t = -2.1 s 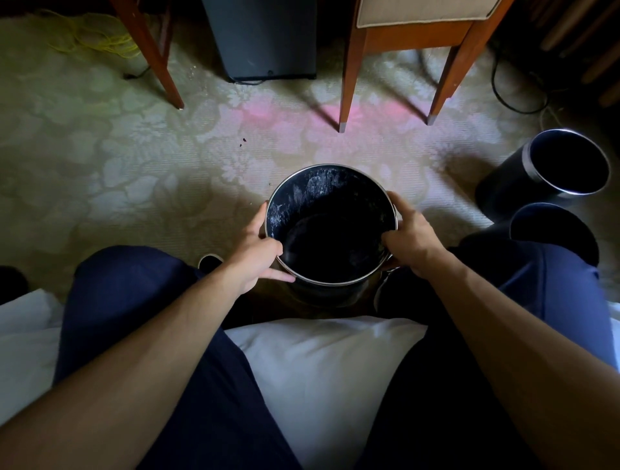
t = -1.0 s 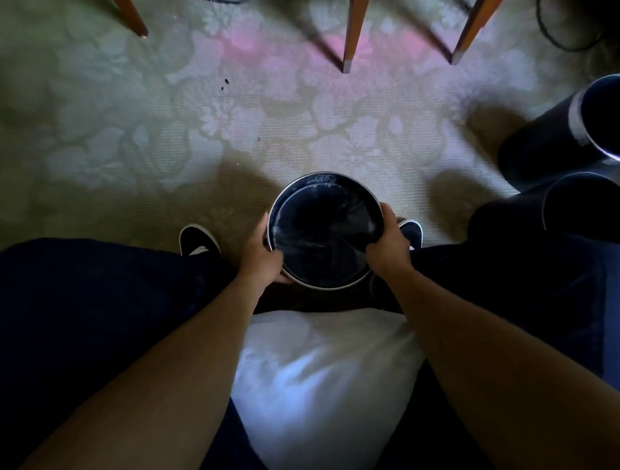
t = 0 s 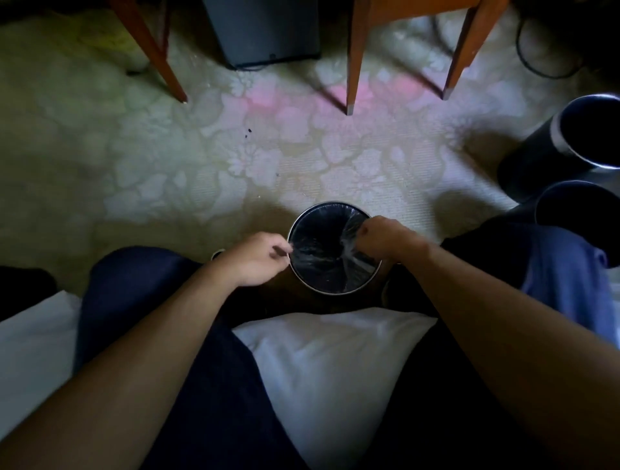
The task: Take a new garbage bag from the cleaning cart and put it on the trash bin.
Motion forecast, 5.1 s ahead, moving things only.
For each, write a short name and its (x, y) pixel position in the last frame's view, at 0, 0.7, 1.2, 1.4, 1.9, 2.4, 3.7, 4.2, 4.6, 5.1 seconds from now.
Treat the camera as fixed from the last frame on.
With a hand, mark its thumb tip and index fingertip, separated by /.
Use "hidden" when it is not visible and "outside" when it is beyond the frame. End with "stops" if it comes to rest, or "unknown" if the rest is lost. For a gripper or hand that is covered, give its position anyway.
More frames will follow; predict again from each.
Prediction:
left hand: (288, 257)/(292, 251) (310, 253)/(319, 250) (292, 185)/(300, 187) (251, 130)/(263, 123) outside (21, 43)/(55, 55) outside outside outside outside
right hand: (359, 243)/(361, 246) (375, 243)/(367, 240) (378, 172)/(371, 169) (413, 139)/(404, 131) outside outside outside outside outside outside

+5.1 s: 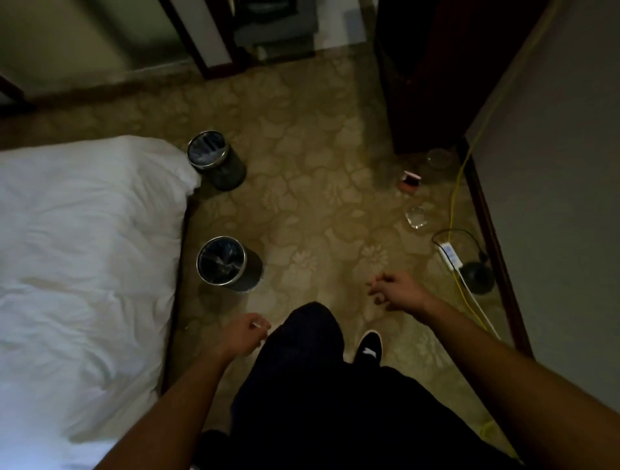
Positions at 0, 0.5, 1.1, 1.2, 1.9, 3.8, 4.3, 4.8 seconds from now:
left hand: (264, 326)/(268, 331) (258, 188)/(261, 194) (263, 45)/(261, 55) (255, 39)/(252, 44) outside outside outside outside
right hand: (376, 289)/(370, 289) (353, 149)/(352, 152) (353, 66)/(353, 71) (343, 36)/(343, 41) outside outside unknown

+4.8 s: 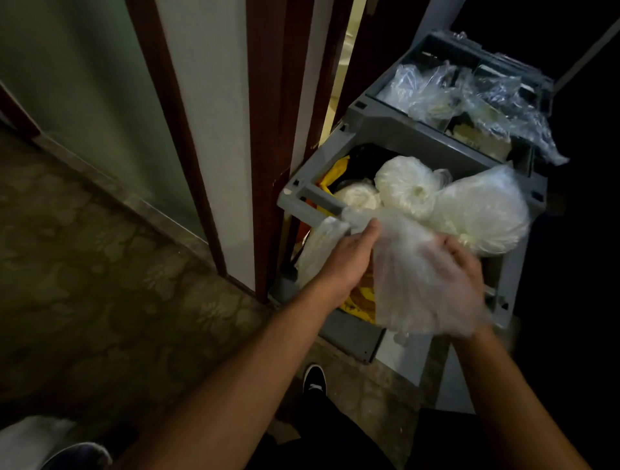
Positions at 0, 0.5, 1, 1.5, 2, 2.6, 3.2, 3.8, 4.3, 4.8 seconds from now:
clear plastic garbage bag: (418, 276) (322, 289) (222, 354) outside outside outside hidden hidden hidden hidden
left hand: (380, 219)/(393, 235) (310, 290)/(312, 297) outside outside outside unknown
right hand: (418, 246)/(408, 246) (305, 263)/(293, 270) (202, 430)/(205, 389) outside outside unknown

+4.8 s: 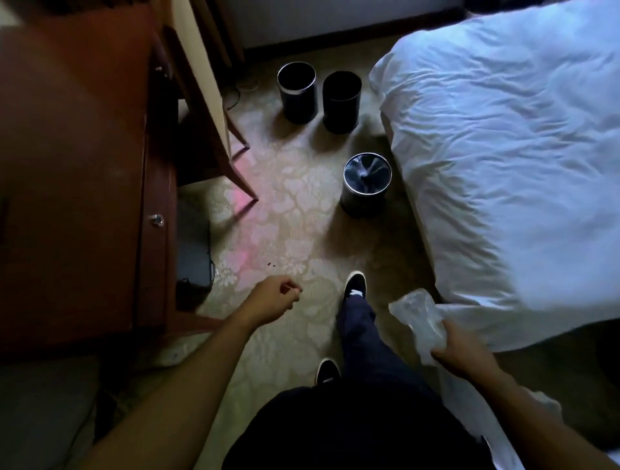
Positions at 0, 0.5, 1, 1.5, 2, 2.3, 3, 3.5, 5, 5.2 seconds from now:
clear plastic garbage bag: (438, 349) (391, 189) (356, 96) (378, 69) outside outside outside outside (345, 65) (350, 65)
left hand: (296, 291)/(300, 293) (267, 209)/(271, 210) (252, 122)/(255, 124) (293, 28)/(296, 31) (278, 12)/(280, 13) (270, 5)/(275, 6) outside outside (335, 61)/(338, 65) (337, 66)/(336, 66)
right hand: (430, 349)/(436, 329) (381, 181)/(384, 168) (347, 90)/(352, 86) (372, 73)/(377, 76) outside outside outside outside (347, 61)/(343, 61) (344, 56)/(341, 63)

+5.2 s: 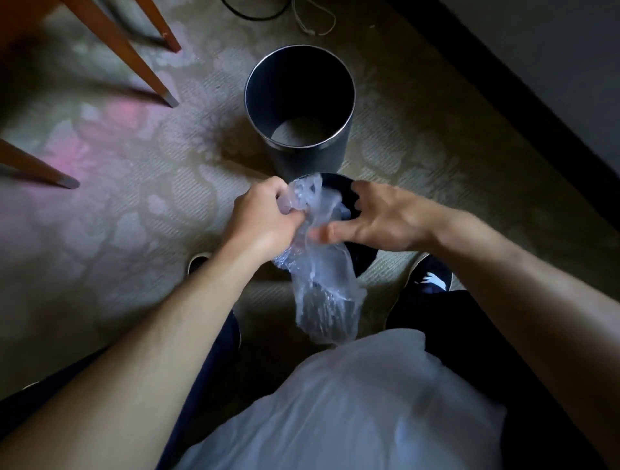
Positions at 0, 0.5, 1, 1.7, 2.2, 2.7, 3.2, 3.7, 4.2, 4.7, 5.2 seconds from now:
clear plastic garbage bag: (320, 254) (329, 244) (311, 227) (310, 224) (314, 258) (323, 242) (322, 222) (320, 227) (320, 233) (319, 228) (315, 231)
left hand: (306, 207)/(292, 209) (287, 219)/(274, 200) (248, 212)/(256, 207) (296, 268)/(312, 251) (314, 292)/(287, 316) (278, 283)/(286, 281) (260, 212)/(259, 199) (278, 178)/(270, 188) (284, 203)/(281, 201) (292, 275)/(289, 268) (325, 291)/(323, 280)
right hand: (300, 231)/(326, 213) (387, 193)/(378, 176) (332, 306)/(321, 254) (334, 261)/(344, 264) (346, 311)/(350, 298) (371, 267)/(373, 271) (365, 198)/(371, 214) (335, 194)/(341, 180) (339, 206)/(343, 196) (355, 266)/(372, 238) (329, 233)/(315, 206)

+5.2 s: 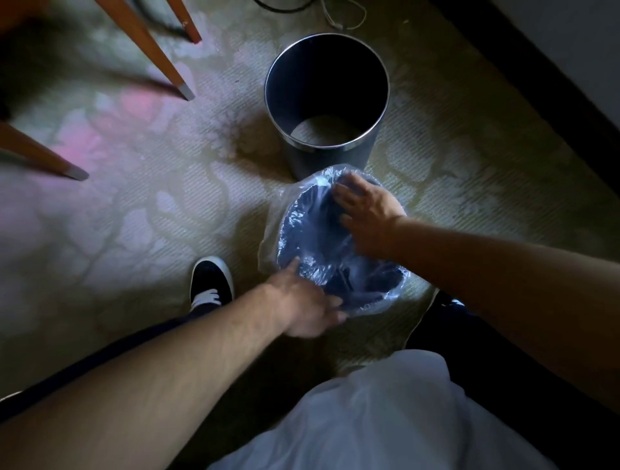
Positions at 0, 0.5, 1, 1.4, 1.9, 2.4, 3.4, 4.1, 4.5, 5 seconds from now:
clear plastic garbage bag: (334, 242) (347, 240) stops
black bin shell with silver rim: (326, 100) (326, 100) (326, 100) (326, 100) (327, 73) outside (383, 224) (366, 236) (353, 246) (348, 244)
left hand: (343, 314)/(341, 298) (321, 260)/(313, 242) (313, 179)/(317, 168) (280, 114)/(256, 94) (283, 109)/(265, 61) outside (243, 279)/(225, 123) (268, 283)/(247, 167) (280, 282)/(275, 203) (296, 273)/(282, 214)
right hand: (350, 245)/(336, 214) (368, 295)/(366, 271) (355, 194)/(353, 179) (374, 103)/(392, 83) (383, 93)/(380, 54) outside (546, 241)/(544, 127) (493, 254)/(467, 168) (452, 265)/(430, 203) (411, 262)/(399, 223)

